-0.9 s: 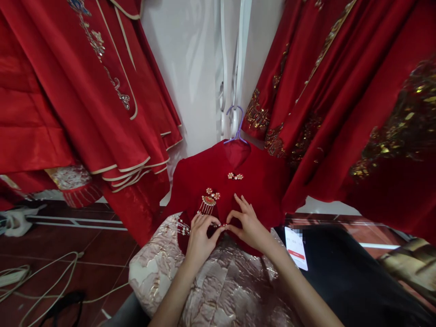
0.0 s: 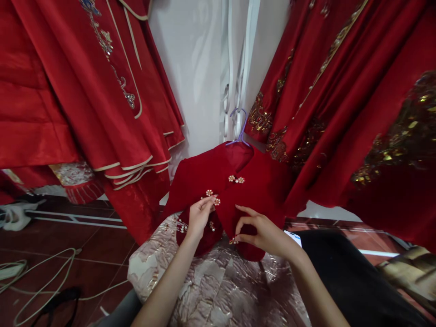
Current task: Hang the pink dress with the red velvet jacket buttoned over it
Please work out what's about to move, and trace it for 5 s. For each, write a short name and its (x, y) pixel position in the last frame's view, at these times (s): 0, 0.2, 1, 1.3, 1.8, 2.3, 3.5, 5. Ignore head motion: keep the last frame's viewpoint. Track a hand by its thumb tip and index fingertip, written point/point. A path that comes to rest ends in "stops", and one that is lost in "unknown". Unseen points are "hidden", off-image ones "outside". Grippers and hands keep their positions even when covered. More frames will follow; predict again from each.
red velvet jacket: (228, 195) (228, 195) (232, 199) (233, 200) (233, 162) (233, 162) (229, 177) (176, 207)
pink brocade dress: (221, 288) (221, 288) (221, 288) (221, 288) (221, 288) (221, 288) (226, 258) (227, 257)
left hand: (215, 198)/(216, 197) (217, 197)/(219, 199) (239, 181)/(241, 181) (238, 177)/(241, 176) (188, 161)/(194, 151) (194, 154)/(189, 155) (176, 168)/(174, 170) (185, 167)/(187, 164)
right hand: (236, 237)/(237, 237) (237, 237)/(237, 237) (252, 229)/(248, 204) (248, 186)/(249, 169) (250, 177)/(266, 169) (273, 177)/(273, 161) (280, 190)/(278, 184) unknown

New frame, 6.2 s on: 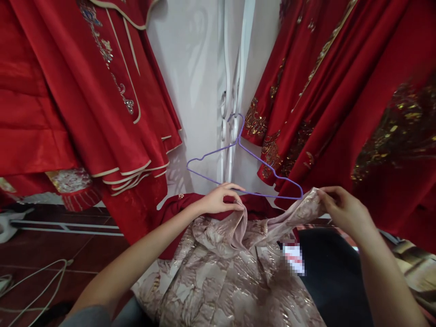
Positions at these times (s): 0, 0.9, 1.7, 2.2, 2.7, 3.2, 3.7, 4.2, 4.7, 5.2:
pink brocade dress: (228, 271) (233, 276) (234, 280) (233, 280) (233, 277) (233, 273) (232, 262) (230, 258) (230, 260) (229, 261)
left hand: (244, 210)/(243, 209) (244, 207)/(244, 206) (247, 209)/(247, 207) (243, 209)/(243, 207) (241, 210)/(239, 208) (258, 209)/(258, 206) (201, 170)/(199, 169) (184, 174)/(184, 176) (179, 176)/(180, 177) (181, 170)/(182, 171)
right hand: (319, 193)/(319, 193) (312, 192)/(312, 193) (287, 164)/(283, 165) (328, 181)/(323, 179) (333, 188)/(330, 186) (293, 159)/(288, 160) (273, 164)/(273, 166) stops

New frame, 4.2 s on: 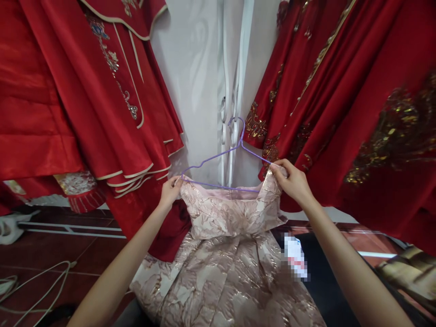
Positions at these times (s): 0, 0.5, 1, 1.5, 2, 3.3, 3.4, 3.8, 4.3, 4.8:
red velvet jacket: (172, 232) (172, 232) (172, 232) (172, 232) (172, 232) (210, 168) (211, 168) (215, 169) (226, 174) (232, 169)
left hand: (186, 176)/(185, 178) (181, 178)/(182, 179) (182, 173)/(184, 173) (181, 179)/(183, 180) (201, 166)/(201, 165) (205, 141)/(206, 145) (202, 143)/(204, 146) (203, 145)/(207, 148) (218, 154)/(216, 160) (214, 155)/(211, 161)
right hand: (272, 166)/(272, 167) (272, 167)/(273, 167) (272, 168)/(272, 168) (273, 167)/(273, 167) (276, 169)/(272, 172) (248, 175)/(242, 171) (238, 173)/(231, 171) (231, 175)/(229, 173) (243, 183)/(248, 181) (250, 150)/(254, 154)

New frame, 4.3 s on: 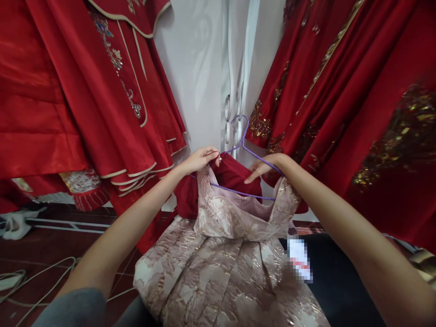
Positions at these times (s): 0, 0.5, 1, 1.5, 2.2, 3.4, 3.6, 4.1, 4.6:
red velvet jacket: (230, 174) (236, 169) (239, 171) (238, 167) (240, 169) (240, 174) (240, 176) (236, 200) (235, 202)
left hand: (222, 153)/(219, 160) (218, 154)/(214, 161) (215, 149)/(212, 157) (184, 137)/(186, 140) (173, 142)/(174, 142) (228, 192)/(224, 188) (230, 190)/(229, 189) (230, 196)/(224, 192) (230, 194)/(231, 188)
right hand: (246, 184)/(252, 181) (253, 150)/(258, 154) (268, 169)/(273, 163) unknown

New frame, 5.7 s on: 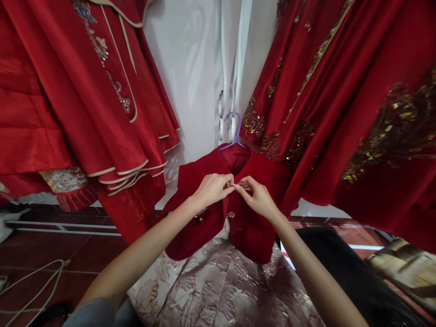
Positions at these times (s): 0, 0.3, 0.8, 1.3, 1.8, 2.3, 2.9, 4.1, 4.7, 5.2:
left hand: (234, 188)/(233, 189) (236, 189)/(234, 191) (235, 189)/(233, 190) (232, 186)/(231, 186) (238, 194)/(242, 190) (222, 202)/(223, 200) (209, 205)/(202, 197) (207, 204)/(207, 199) (197, 226)/(199, 215) (207, 232)/(211, 228)
right hand: (237, 188)/(238, 187) (237, 189)/(239, 189) (238, 189)/(238, 188) (242, 207)/(238, 190) (257, 205)/(258, 201) (229, 212)/(232, 205) (227, 214)/(231, 211) (212, 200)/(212, 198) (233, 219)/(230, 220) (224, 228)/(229, 227)

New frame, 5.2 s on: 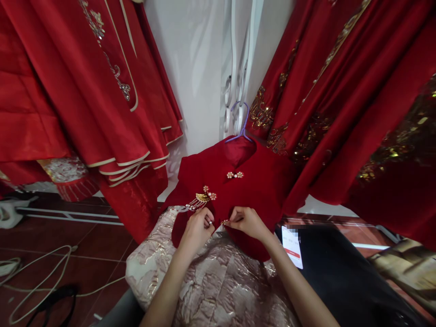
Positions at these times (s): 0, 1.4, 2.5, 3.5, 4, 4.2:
left hand: (209, 226)/(213, 222) (214, 226)/(216, 224) (220, 225)/(215, 225) (212, 198)/(211, 198) (209, 193)/(205, 193) (211, 194)/(211, 191)
right hand: (227, 223)/(232, 222) (220, 222)/(218, 220) (231, 227)/(226, 222) (237, 234)/(236, 224) stops

